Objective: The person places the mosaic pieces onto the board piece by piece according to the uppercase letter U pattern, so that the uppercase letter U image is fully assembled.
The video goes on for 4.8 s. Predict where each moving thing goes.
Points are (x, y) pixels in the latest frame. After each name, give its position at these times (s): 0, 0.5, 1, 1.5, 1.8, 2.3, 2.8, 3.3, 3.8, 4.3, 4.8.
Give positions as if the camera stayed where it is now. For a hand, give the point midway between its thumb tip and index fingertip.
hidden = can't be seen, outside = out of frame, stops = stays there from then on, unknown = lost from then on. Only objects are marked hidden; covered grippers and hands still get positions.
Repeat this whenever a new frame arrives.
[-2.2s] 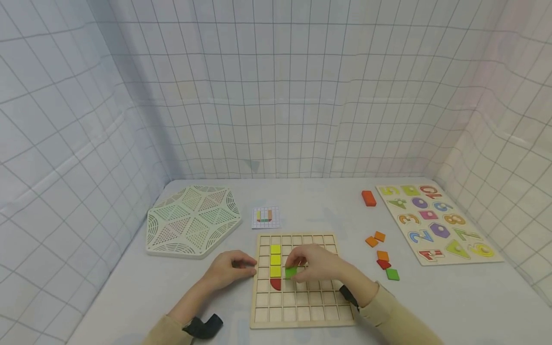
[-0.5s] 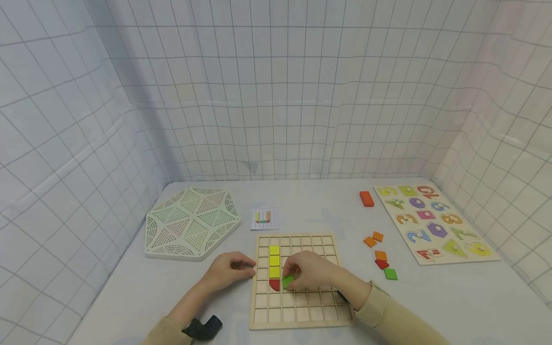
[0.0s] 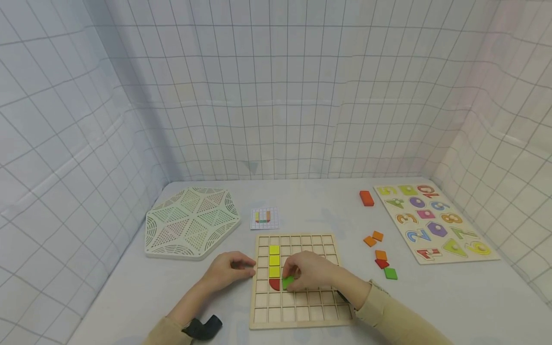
right hand: (277, 284) (277, 285) (277, 285) (276, 285) (275, 285) (277, 285) (287, 260) (328, 244) (356, 246) (365, 251) (365, 256)

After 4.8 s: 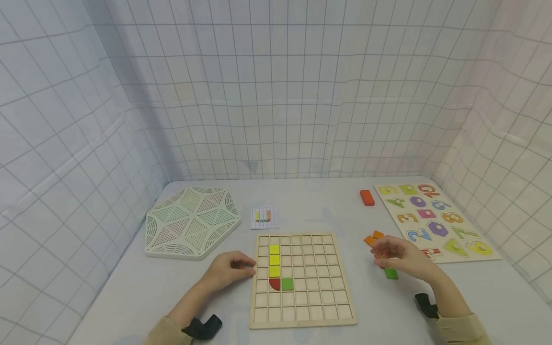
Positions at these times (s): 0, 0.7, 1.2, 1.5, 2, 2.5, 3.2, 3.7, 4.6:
green square tile: (392, 274) (392, 274) (392, 274) (392, 274) (391, 272) (391, 273) (390, 272) (388, 270) (375, 261)
right hand: (366, 256) (368, 260) (370, 264) (372, 265) (377, 269) (379, 272) (378, 271) (376, 269) (364, 261)

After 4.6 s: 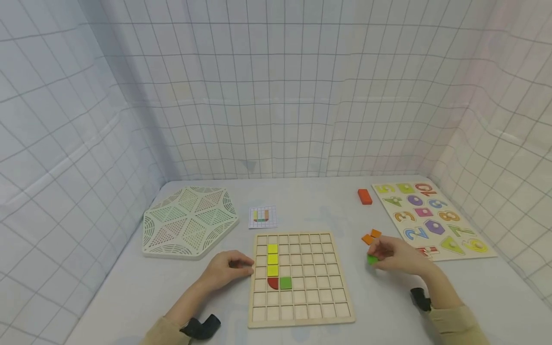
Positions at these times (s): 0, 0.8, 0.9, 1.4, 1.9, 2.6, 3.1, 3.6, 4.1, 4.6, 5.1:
green square tile: (373, 260) (329, 256) (324, 256) (307, 265) (303, 273) (300, 279) stops
right hand: (362, 260) (318, 256) (313, 257) (295, 266) (290, 274) (287, 280) (287, 280) (286, 281) (286, 280) (287, 281) (295, 260)

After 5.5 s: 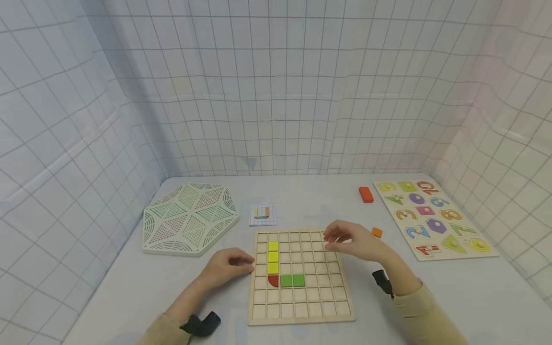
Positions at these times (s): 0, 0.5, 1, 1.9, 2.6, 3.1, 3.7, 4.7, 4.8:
right hand: (317, 243) (345, 236) (357, 240) (364, 248) (365, 249) (365, 249) stops

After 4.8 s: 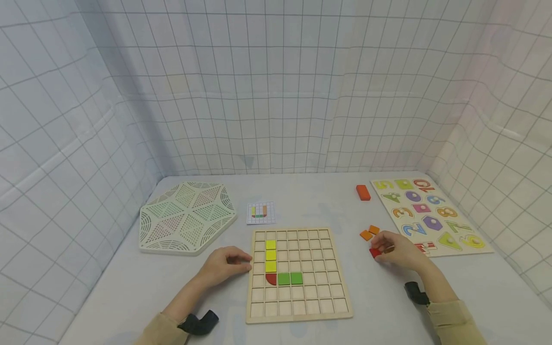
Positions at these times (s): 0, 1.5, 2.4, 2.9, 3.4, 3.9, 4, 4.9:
red quarter-circle tile: (375, 252) (374, 253) (374, 251) (372, 255) (355, 256) (328, 265) (325, 266) (311, 273)
right hand: (363, 251) (363, 254) (363, 253) (360, 256) (348, 255) (320, 263) (317, 264) (303, 270)

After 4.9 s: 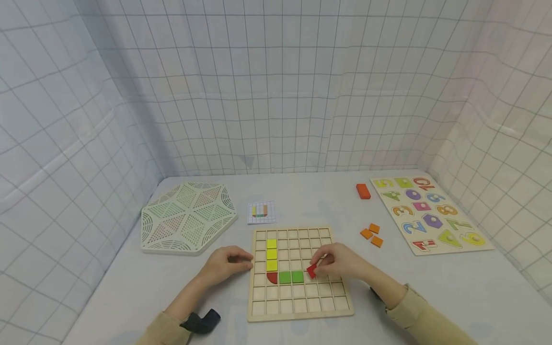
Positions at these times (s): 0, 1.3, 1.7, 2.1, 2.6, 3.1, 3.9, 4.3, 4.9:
right hand: (304, 268) (303, 273) (303, 273) (303, 274) (302, 274) (302, 274) (304, 270) (314, 247) (352, 223)

